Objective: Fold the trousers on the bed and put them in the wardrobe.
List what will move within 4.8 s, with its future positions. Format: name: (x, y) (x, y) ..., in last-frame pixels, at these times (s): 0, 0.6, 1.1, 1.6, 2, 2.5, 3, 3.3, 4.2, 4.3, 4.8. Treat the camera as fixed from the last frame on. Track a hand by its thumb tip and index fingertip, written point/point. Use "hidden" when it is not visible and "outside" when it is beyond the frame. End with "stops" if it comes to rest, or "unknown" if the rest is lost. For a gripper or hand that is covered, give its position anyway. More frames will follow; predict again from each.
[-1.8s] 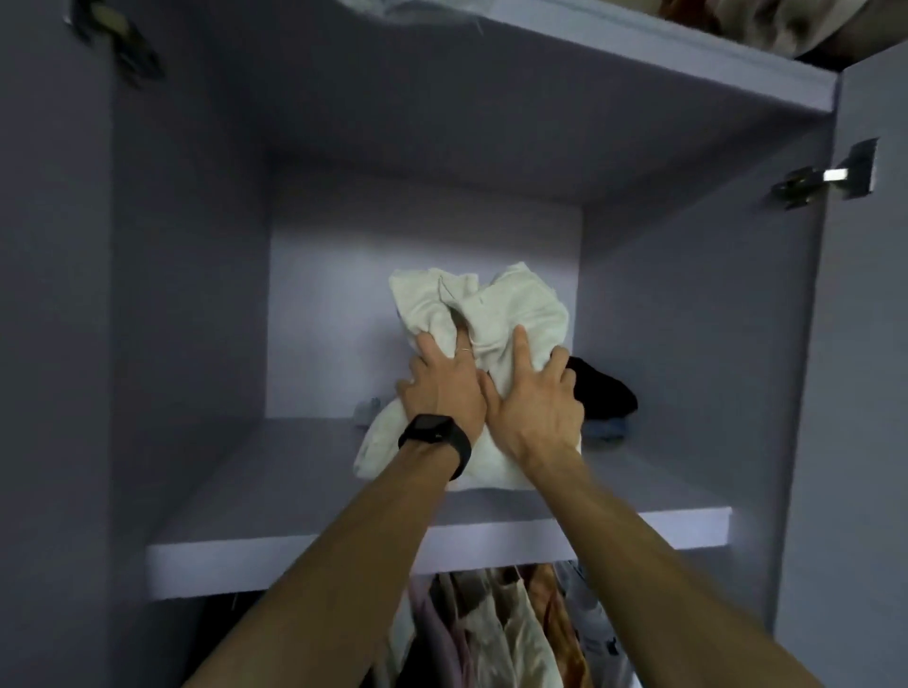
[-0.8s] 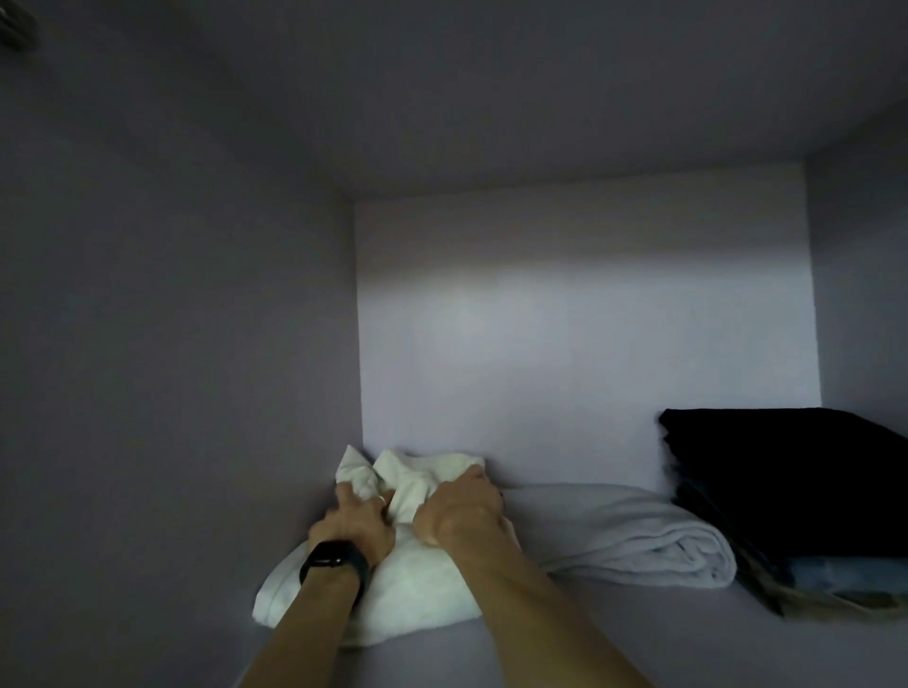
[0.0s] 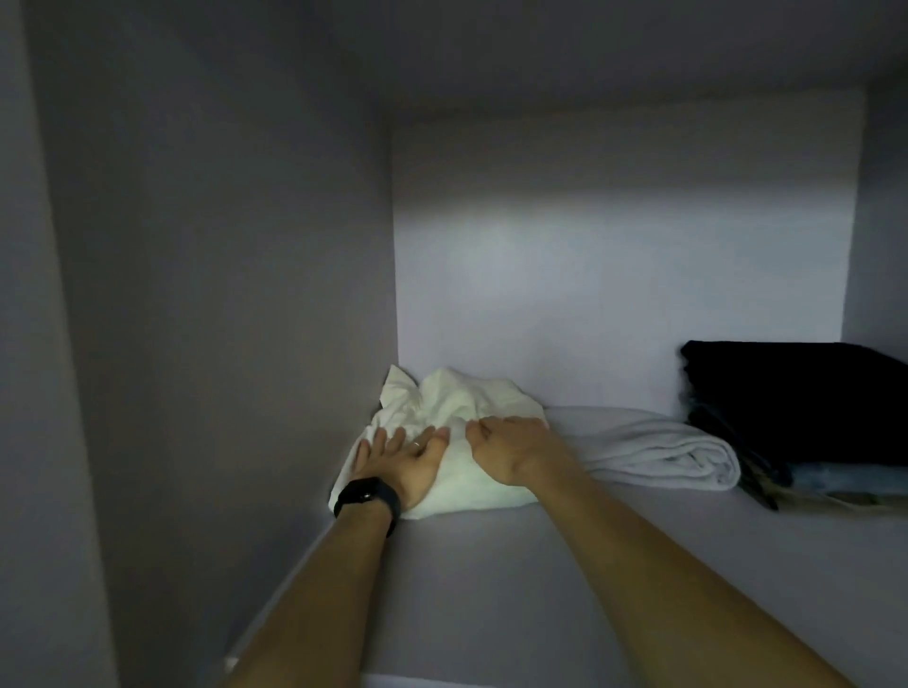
folded white garment: (447, 437) (451, 430) (454, 436) (562, 579) hidden hidden hidden hidden hidden hidden hidden
left hand: (446, 434)/(431, 423) (447, 438)/(436, 420) (439, 479)/(422, 443) outside unknown
right hand: (474, 412)/(485, 434) (476, 436)/(476, 405) (498, 516)/(482, 444) outside unknown

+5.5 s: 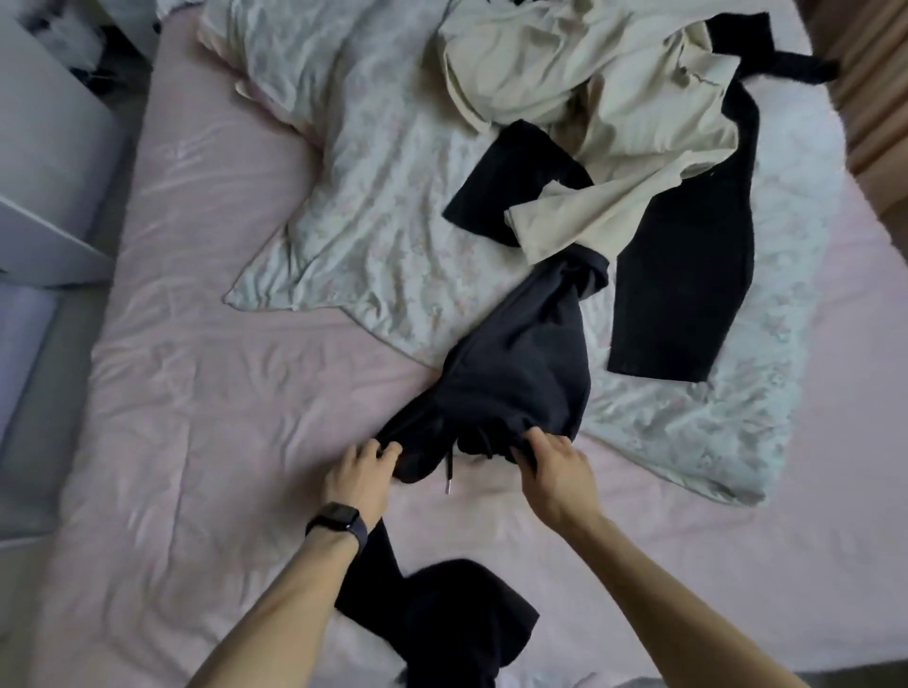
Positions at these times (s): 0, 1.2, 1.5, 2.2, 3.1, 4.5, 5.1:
black drawstring trousers: (490, 397) (592, 683) outside hidden hidden hidden hidden

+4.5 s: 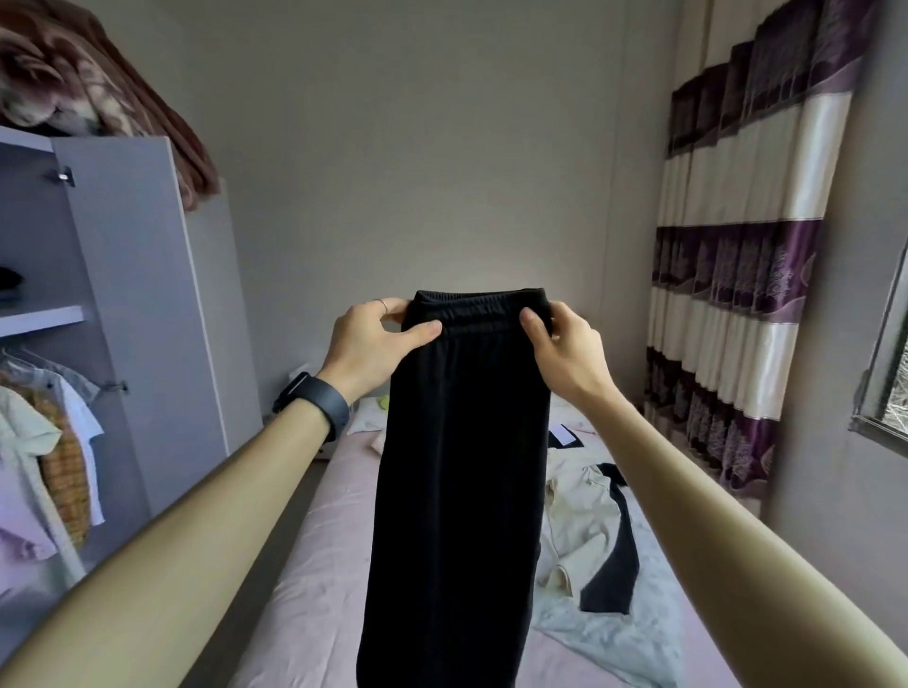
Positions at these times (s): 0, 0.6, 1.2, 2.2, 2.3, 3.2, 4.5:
black drawstring trousers: (457, 525) (421, 560) (444, 526) (438, 624) (438, 624) (434, 659) outside
left hand: (436, 320)/(422, 306) (401, 358)/(388, 354) (430, 435)/(420, 430) (406, 643)/(399, 646) outside outside outside
right hand: (528, 310)/(529, 323) (484, 338)/(496, 342) (467, 424)/(473, 425) (472, 666)/(486, 658) outside outside outside

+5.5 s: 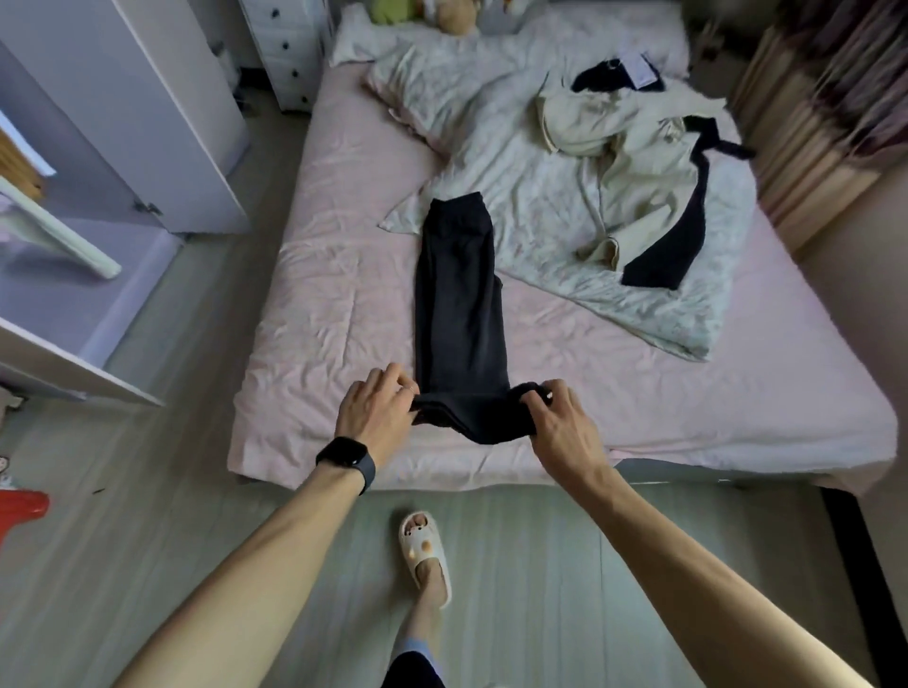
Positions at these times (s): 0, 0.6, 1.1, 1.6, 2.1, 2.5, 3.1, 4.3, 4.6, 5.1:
black drawstring trousers: (463, 333) (453, 275) (457, 268) (458, 255) (459, 249) (460, 249) (458, 243) (455, 258) (460, 271) (460, 271)
left hand: (406, 424)/(402, 408) (386, 248)/(403, 238) (404, 231)/(413, 227) (422, 203)/(428, 188) (422, 192)/(419, 193) (443, 202)/(440, 182) (453, 305)/(453, 283) (431, 234)/(438, 233) (432, 228)/(430, 220) (453, 266)/(455, 245)
right hand: (544, 429)/(531, 406) (496, 252)/(501, 253) (494, 233)/(501, 228) (484, 193)/(492, 179) (498, 186)/(500, 186) (488, 190)/(498, 181) (463, 289)/(469, 269) (485, 237)/(471, 235) (481, 231)/(480, 222) (465, 260)/(469, 241)

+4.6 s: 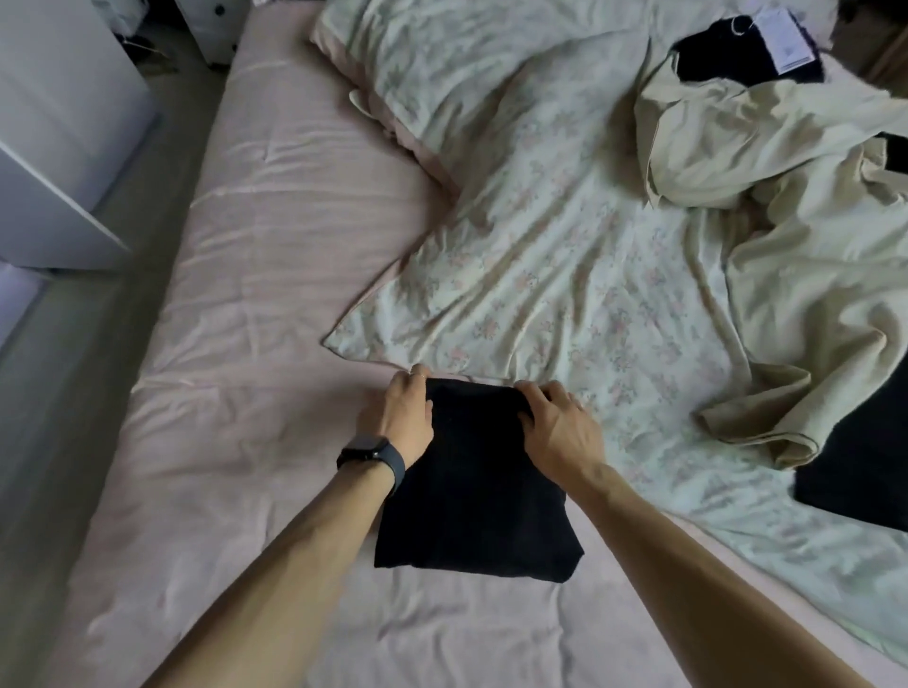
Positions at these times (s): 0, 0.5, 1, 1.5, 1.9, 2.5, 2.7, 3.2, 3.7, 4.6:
black drawstring trousers: (478, 482) (478, 475) (478, 473) (465, 498) outside hidden hidden hidden hidden hidden
left hand: (425, 399)/(422, 377) (466, 466)/(468, 417) (463, 469)/(432, 416) (447, 483)/(426, 433) outside unknown
right hand: (524, 409)/(519, 381) (489, 455)/(497, 411) (491, 466)/(530, 429) (478, 487)/(516, 447) outside/(60, 484) unknown

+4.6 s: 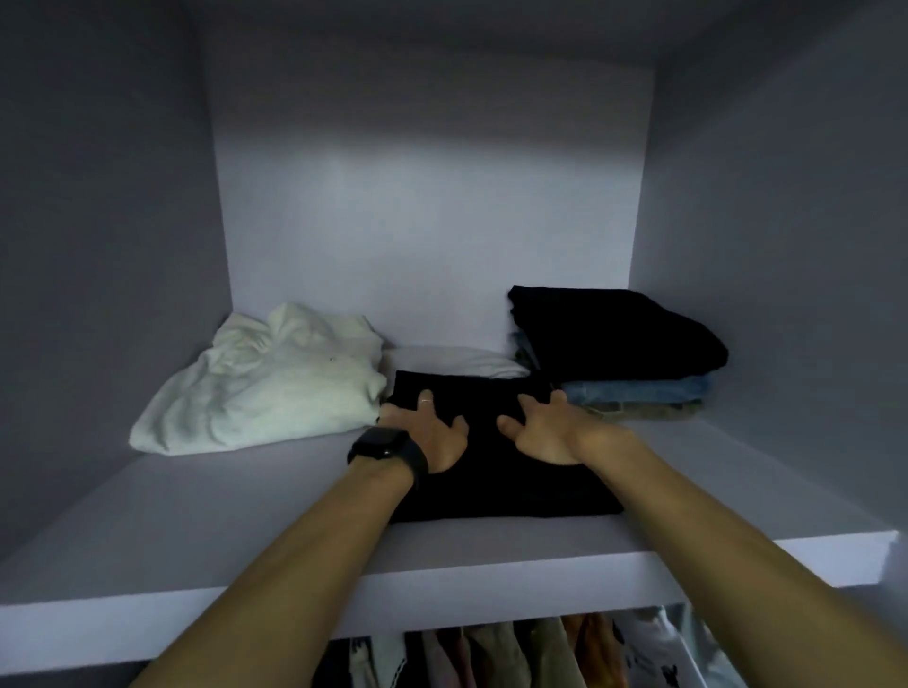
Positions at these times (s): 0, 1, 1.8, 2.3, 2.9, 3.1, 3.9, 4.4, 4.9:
black drawstring trousers: (490, 451) (470, 446) hidden hidden hidden hidden hidden hidden hidden
left hand: (460, 414)/(419, 387) (436, 420)/(431, 407) unknown
right hand: (500, 415)/(523, 390) (496, 421)/(499, 389) unknown

